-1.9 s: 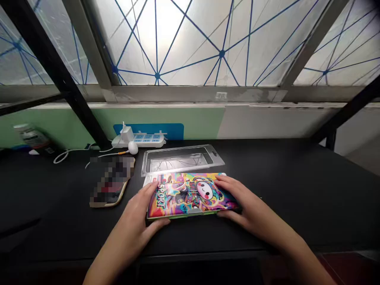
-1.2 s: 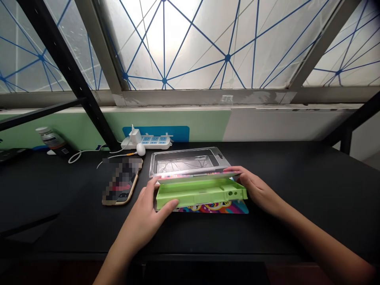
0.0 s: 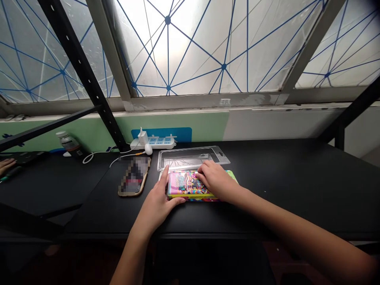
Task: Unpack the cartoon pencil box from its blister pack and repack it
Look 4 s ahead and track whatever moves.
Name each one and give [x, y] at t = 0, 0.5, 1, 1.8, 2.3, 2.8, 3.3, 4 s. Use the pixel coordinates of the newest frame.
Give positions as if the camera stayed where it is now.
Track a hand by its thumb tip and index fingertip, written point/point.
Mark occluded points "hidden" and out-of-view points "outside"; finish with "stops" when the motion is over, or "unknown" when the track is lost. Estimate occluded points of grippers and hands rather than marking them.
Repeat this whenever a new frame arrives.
cartoon pencil box: [199, 184] [193, 182] [202, 183] [202, 169] [191, 155] [192, 156] [189, 156] [185, 156]
printed cardboard backing card: [198, 195] [198, 195] [198, 195] [198, 195] [198, 195] [199, 174] [201, 177] [210, 182]
left hand: [183, 196]/[168, 165] [166, 180]/[173, 176] [171, 185]/[167, 171] [182, 183]/[168, 156] [178, 163]/[171, 147] [194, 168]/[191, 154] [189, 162]/[183, 152] [181, 160]/[180, 153]
right hand: [196, 173]/[198, 176] [207, 189]/[210, 192] [236, 205]/[224, 171] [230, 183]/[228, 157] [211, 162]/[208, 153] [207, 183]/[202, 175] [203, 196]/[194, 176] [206, 176]/[212, 174]

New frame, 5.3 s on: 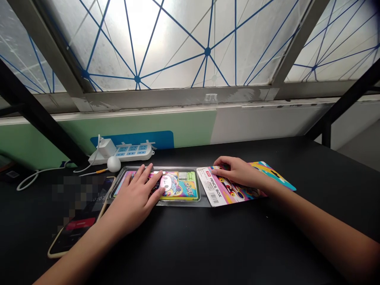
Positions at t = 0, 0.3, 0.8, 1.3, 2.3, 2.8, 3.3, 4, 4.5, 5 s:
cartoon pencil box: [161, 185] [160, 186] [167, 189] [175, 189] hidden hidden hidden [176, 181] [182, 191] [188, 189]
printed cardboard backing card: [243, 183] [248, 183] [248, 190] [248, 188] [195, 189] [200, 191] [196, 194] [181, 188] [188, 211] [192, 204]
clear plastic blister tray: [163, 187] [164, 187] [169, 190] [176, 190] hidden hidden hidden [173, 179] [181, 193] [187, 191]
left hand: [161, 188]/[161, 174] [162, 188]/[161, 174] [171, 197]/[168, 177] [148, 170]/[156, 168] [115, 163]/[138, 159] [146, 178]/[137, 163] [145, 174]/[136, 163] [115, 156]/[135, 170] [168, 209]/[168, 179] [165, 206]/[168, 176]
right hand: [212, 170]/[215, 170] [214, 171]/[220, 170] [208, 173]/[216, 174] [211, 171]/[217, 172] [150, 186]/[155, 172] [213, 179]/[212, 172] [208, 176]/[212, 176] [215, 180]/[224, 182] [222, 205]/[196, 182] [210, 203]/[201, 170]

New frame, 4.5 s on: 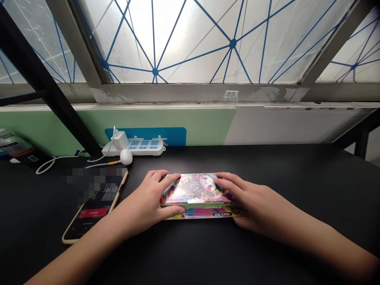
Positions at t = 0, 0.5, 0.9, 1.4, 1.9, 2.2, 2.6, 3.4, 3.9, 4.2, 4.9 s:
cartoon pencil box: [197, 191] [203, 189] [207, 190] [207, 190] [197, 197] hidden hidden hidden hidden [176, 184] [182, 180]
printed cardboard backing card: [199, 211] [203, 205] [205, 178] [207, 174] [206, 183] [203, 187] [202, 185] [197, 182] [212, 181] [240, 182] [240, 178]
clear plastic blister tray: [198, 192] [203, 191] [207, 191] [207, 192] hidden hidden hidden hidden hidden [177, 184] [183, 180]
left hand: [183, 208]/[182, 176] [178, 204]/[182, 173] [177, 201]/[189, 173] [188, 206]/[187, 167] [178, 197]/[178, 196] [188, 211]/[185, 186] [188, 208]/[182, 171] [183, 205]/[174, 167] [184, 206]/[174, 168] [183, 206]/[175, 169] [180, 203]/[179, 172]
right hand: [241, 211]/[213, 183] [227, 207]/[217, 170] [225, 189]/[228, 172] [228, 186]/[231, 172] [222, 197]/[210, 191] [213, 208]/[201, 193] [201, 217]/[191, 189] [177, 229]/[167, 183] [196, 222]/[181, 183] [225, 207]/[213, 181] [213, 195]/[201, 177]

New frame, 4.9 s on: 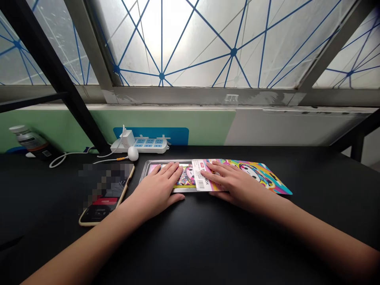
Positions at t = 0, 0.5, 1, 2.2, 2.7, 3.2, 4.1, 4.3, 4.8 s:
cartoon pencil box: [185, 176] [178, 172] [174, 169] [191, 170] [188, 169] [191, 168] [203, 216] [203, 214] [212, 220]
printed cardboard backing card: [239, 176] [257, 177] [253, 179] [199, 205] [203, 218] stops
clear plastic blister tray: [185, 177] [184, 172] [175, 171] [193, 171] [188, 170] [192, 170] stops
left hand: [182, 196]/[183, 169] [181, 183]/[174, 164] [173, 175]/[173, 162] [180, 181]/[182, 165] [181, 182]/[180, 165] [176, 174]/[173, 153] [172, 237]/[179, 208] [164, 232]/[158, 194] [166, 236]/[154, 190]
right hand: [213, 190]/[202, 173] [229, 186]/[216, 174] [240, 184]/[218, 170] [168, 220]/[170, 215] [207, 175]/[204, 162] [206, 178]/[206, 160] [246, 228]/[236, 224] [235, 243]/[231, 207] [244, 198]/[239, 195]

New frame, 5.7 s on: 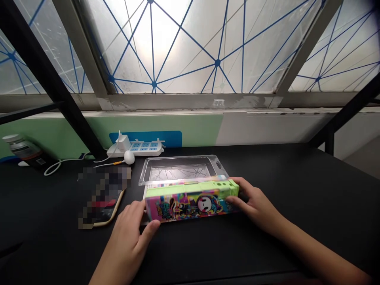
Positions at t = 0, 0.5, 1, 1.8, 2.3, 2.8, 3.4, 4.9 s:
cartoon pencil box: [191, 201] [190, 197] [186, 197] [188, 198] [191, 198] [193, 183] [177, 165] [168, 172]
printed cardboard backing card: [190, 198] [190, 198] [190, 198] [190, 198] [190, 198] [190, 198] [190, 198] [224, 179]
clear plastic blister tray: [183, 169] [183, 169] [183, 169] [183, 169] [183, 169] [183, 169] [183, 169] [172, 170]
left hand: [157, 219]/[155, 203] [156, 213]/[155, 200] [156, 214]/[148, 183] [154, 211]/[154, 190] [144, 215]/[152, 189] [164, 209]/[150, 174] [163, 181]/[153, 164] [177, 170]/[172, 172]
right hand: [226, 195]/[222, 183] [218, 183]/[215, 180] [184, 183]/[184, 186] [224, 249]/[214, 223] [228, 197]/[217, 175] [225, 192]/[218, 164] [199, 168]/[194, 156] [220, 163]/[228, 168]

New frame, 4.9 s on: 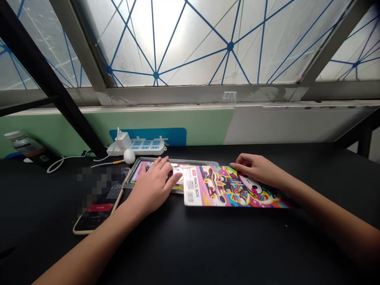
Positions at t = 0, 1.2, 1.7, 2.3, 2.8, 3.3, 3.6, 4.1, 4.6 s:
cartoon pencil box: [169, 175] [173, 183] [174, 185] [189, 188] [199, 190] [178, 191] [181, 189] [174, 183] hidden
printed cardboard backing card: [235, 186] [262, 188] [262, 190] [260, 193] [283, 199] [253, 195] [253, 196] [237, 183] [207, 184]
clear plastic blister tray: [173, 175] [180, 184] [181, 186] [195, 188] [195, 190] [168, 200] [168, 194] [162, 187] hidden
left hand: [180, 173]/[174, 175] [185, 187]/[184, 173] [191, 191]/[188, 174] [185, 171]/[186, 168] [181, 172]/[182, 165] [169, 163]/[172, 160] [159, 156]/[165, 156] [131, 150]/[150, 154] [135, 150]/[153, 153]
right hand: [230, 165]/[239, 171] [227, 174]/[231, 172] [226, 173]/[230, 170] [221, 172]/[228, 174] [210, 188]/[206, 170] [166, 192]/[170, 169] [200, 231]/[193, 185] [193, 221]/[199, 176] [160, 234]/[165, 183]

